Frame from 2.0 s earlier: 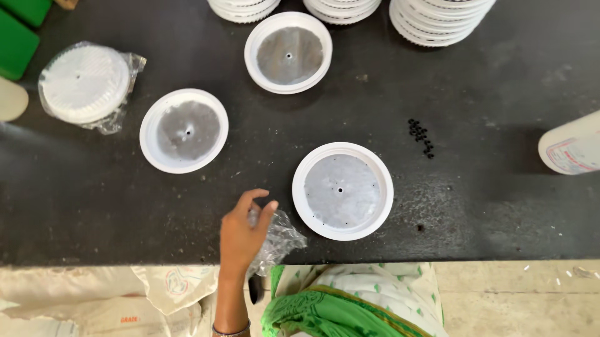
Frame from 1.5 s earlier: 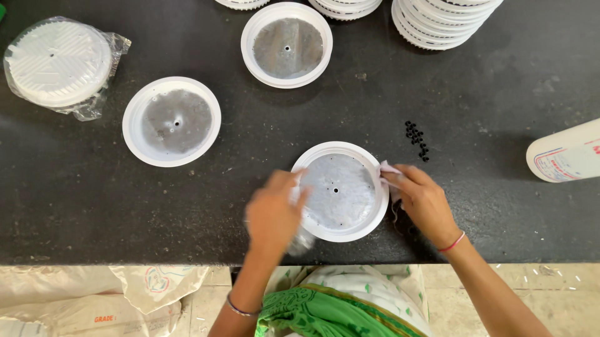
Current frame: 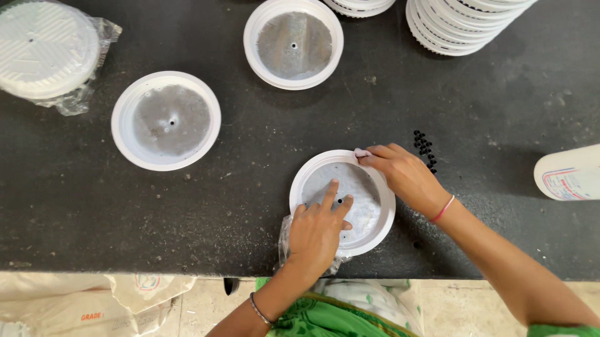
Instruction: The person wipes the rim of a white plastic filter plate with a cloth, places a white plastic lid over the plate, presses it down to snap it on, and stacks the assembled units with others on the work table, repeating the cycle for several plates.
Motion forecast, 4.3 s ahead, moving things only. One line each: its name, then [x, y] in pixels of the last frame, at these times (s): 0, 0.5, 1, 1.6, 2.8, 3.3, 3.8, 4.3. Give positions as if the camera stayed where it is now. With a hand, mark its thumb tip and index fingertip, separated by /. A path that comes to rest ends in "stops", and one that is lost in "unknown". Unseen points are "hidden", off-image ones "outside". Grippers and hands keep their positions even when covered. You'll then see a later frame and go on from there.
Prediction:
small pale pink cloth: [363, 154] [335, 145] [388, 171] [387, 168] [348, 242] [383, 191] [361, 154] [347, 272]
crumpled clear plastic bag: [288, 243] [295, 242] [290, 243] [284, 240] [278, 251] [276, 240] [275, 242] [310, 249]
left hand: [348, 225]/[349, 201] [352, 221]/[348, 205] [348, 224]/[349, 199] [343, 221]/[344, 197] [274, 205]/[271, 198] [336, 217]/[334, 196] [334, 216]/[334, 196] [326, 203]/[323, 183]
right hand: [388, 176]/[364, 160] [342, 173]/[324, 154] [392, 195]/[378, 169] [388, 186]/[382, 168] [367, 267]/[343, 250] [401, 219]/[377, 197] [381, 174]/[359, 161] [366, 277]/[341, 258]

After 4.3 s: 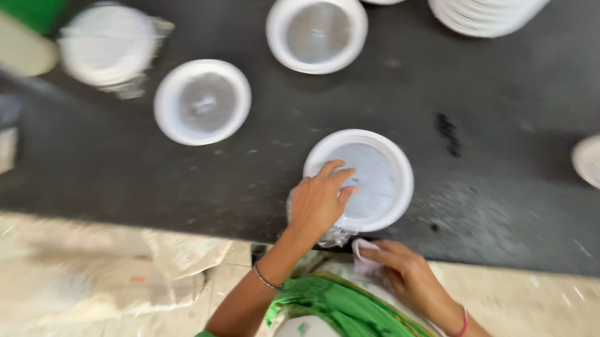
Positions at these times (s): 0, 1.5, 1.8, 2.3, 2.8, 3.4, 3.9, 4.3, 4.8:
white round filter plate: [358, 181] [404, 90] stops
white round filter plate: [202, 102] [246, 193] stops
small pale pink cloth: [367, 258] [321, 189] [311, 180] [318, 198] [330, 224] [326, 178] [324, 187] [324, 204] [323, 214]
crumpled clear plastic bag: [330, 232] [272, 250] [242, 250] [245, 251] [286, 249] [251, 243] [291, 252] stops
left hand: [347, 189]/[345, 170] [280, 203]/[272, 181] [293, 208]/[281, 181] [297, 208]/[284, 180] [296, 202]/[284, 176] [300, 201]/[286, 174] [300, 204]/[287, 177] stops
right hand: [386, 266]/[360, 244] [334, 210]/[319, 192] [324, 198]/[306, 181] [332, 201]/[313, 192] [346, 218]/[332, 210] [339, 183]/[318, 175] [336, 199]/[315, 188] [334, 203]/[312, 192] [335, 216]/[312, 204]

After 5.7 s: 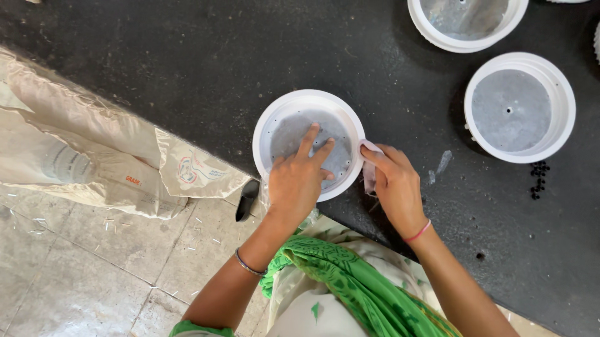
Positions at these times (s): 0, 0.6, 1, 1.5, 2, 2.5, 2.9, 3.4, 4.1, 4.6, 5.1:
white round filter plate: [308, 146] [308, 146] [315, 145] [318, 140] [313, 143] [308, 148] [306, 146] [305, 140] [349, 81] outside outside
small pale pink cloth: [369, 164] [370, 172] [370, 118] [268, 128] [352, 180] [364, 178] [365, 155] [336, 215] [188, 149] [202, 145] [208, 137]
crumpled clear plastic bag: [307, 220] [306, 221] [276, 203] [267, 206] [285, 200] [315, 200] [313, 201] [291, 238] [180, 195] [203, 186] [202, 172]
left hand: [331, 175]/[330, 144] [330, 176]/[331, 145] [336, 174]/[337, 142] [257, 164]/[257, 157] [295, 140]/[294, 131] [329, 148]/[332, 141] [327, 146]/[329, 141] [328, 202]/[327, 178] [164, 154]/[150, 156] [189, 150]/[175, 149] [193, 139]/[179, 138]
right hand: [380, 170]/[365, 151] [380, 182]/[365, 161] [376, 142]/[359, 121] [289, 143]/[265, 132] [359, 205]/[334, 186] [373, 192]/[354, 177] [372, 169]/[358, 152] [348, 219]/[329, 205] [365, 137]/[354, 128] [436, 34]/[430, 23] [414, 98]/[436, 69]

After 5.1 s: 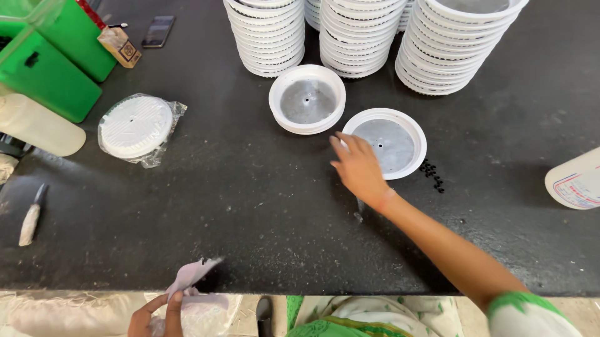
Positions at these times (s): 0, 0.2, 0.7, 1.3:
white round filter plate: [385, 143] [384, 142] [320, 82] [307, 90]
small pale pink cloth: [194, 283] [198, 273] [209, 275] [363, 213]
crumpled clear plastic bag: [199, 318] [211, 314] [217, 315] [344, 265]
left hand: [180, 291]/[169, 297] [193, 282]/[179, 285] [198, 285]/[186, 285] [352, 223]/[343, 215]
right hand: [336, 167]/[334, 142] [374, 178]/[369, 164] [332, 119]/[321, 114] [403, 147]/[404, 123]

